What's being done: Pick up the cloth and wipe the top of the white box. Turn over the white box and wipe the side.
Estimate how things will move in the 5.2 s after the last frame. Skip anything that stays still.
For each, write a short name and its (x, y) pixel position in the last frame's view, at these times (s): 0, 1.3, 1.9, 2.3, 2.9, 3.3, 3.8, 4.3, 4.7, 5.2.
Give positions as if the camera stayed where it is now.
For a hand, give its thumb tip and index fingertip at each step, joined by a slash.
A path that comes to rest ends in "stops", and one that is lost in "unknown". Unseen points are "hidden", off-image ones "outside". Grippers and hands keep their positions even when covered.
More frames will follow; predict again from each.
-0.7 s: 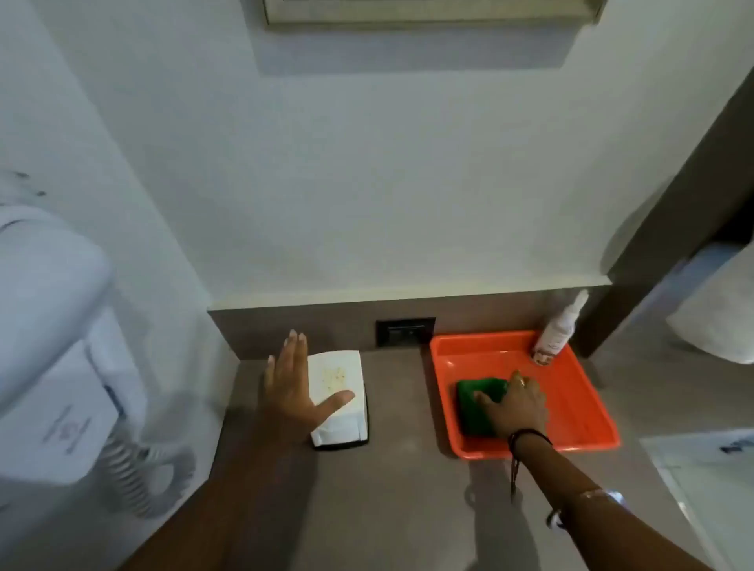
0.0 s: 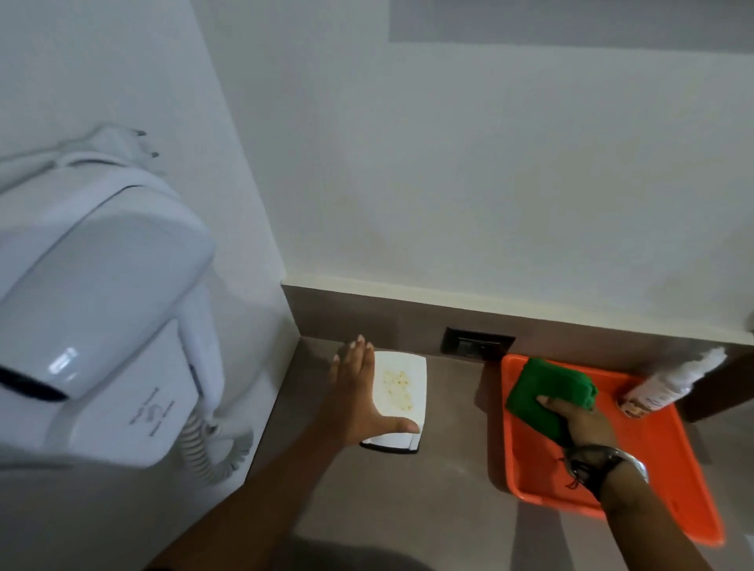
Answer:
green folded cloth: (549, 398) (394, 370) (393, 366) (417, 403) (447, 418) (432, 392) (440, 415) (434, 420) (437, 399) (463, 487)
white box with black base: (396, 400) (383, 408) (391, 408) (387, 398) (401, 402) (413, 393) (414, 393) (413, 393) (414, 394) (411, 405)
left hand: (419, 427)/(371, 344) (416, 416)/(361, 336) (417, 418)/(361, 338) (406, 447)/(367, 338) (452, 396)/(435, 343) (444, 391)/(424, 341) (447, 391)/(425, 340) (449, 397)/(426, 340) (444, 387)/(427, 339) (451, 426)/(425, 341)
right hand: (538, 402)/(543, 391) (374, 398)/(378, 350) (371, 396)/(375, 347) (429, 449)/(399, 389) (446, 415)/(437, 395) (444, 391)/(432, 383) (457, 420)/(439, 396) (443, 431)/(437, 399) (439, 416)/(436, 379) (469, 494)/(457, 465)

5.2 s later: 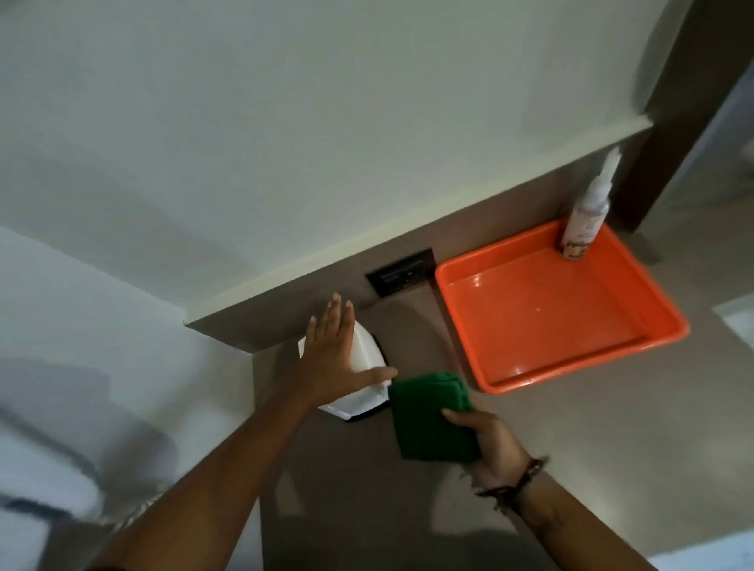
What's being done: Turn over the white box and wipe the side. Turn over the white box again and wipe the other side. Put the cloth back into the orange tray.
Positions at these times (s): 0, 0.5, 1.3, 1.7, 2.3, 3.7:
green folded cloth: (432, 418) (511, 445) (373, 444) (380, 431) (402, 399) (505, 311)
white box with black base: (351, 372) (362, 392) (374, 389) (371, 389) (366, 391) (372, 382)
left hand: (394, 371)/(346, 301) (372, 332)/(324, 344) (391, 352)/(359, 308) (395, 354)/(360, 308) (397, 354)/(359, 307) (354, 374)/(381, 357)
right hand: (437, 422)/(421, 400) (529, 420)/(492, 407) (348, 488)/(394, 426) (346, 467)/(392, 413) (348, 440)/(413, 375) (506, 306)/(496, 304)

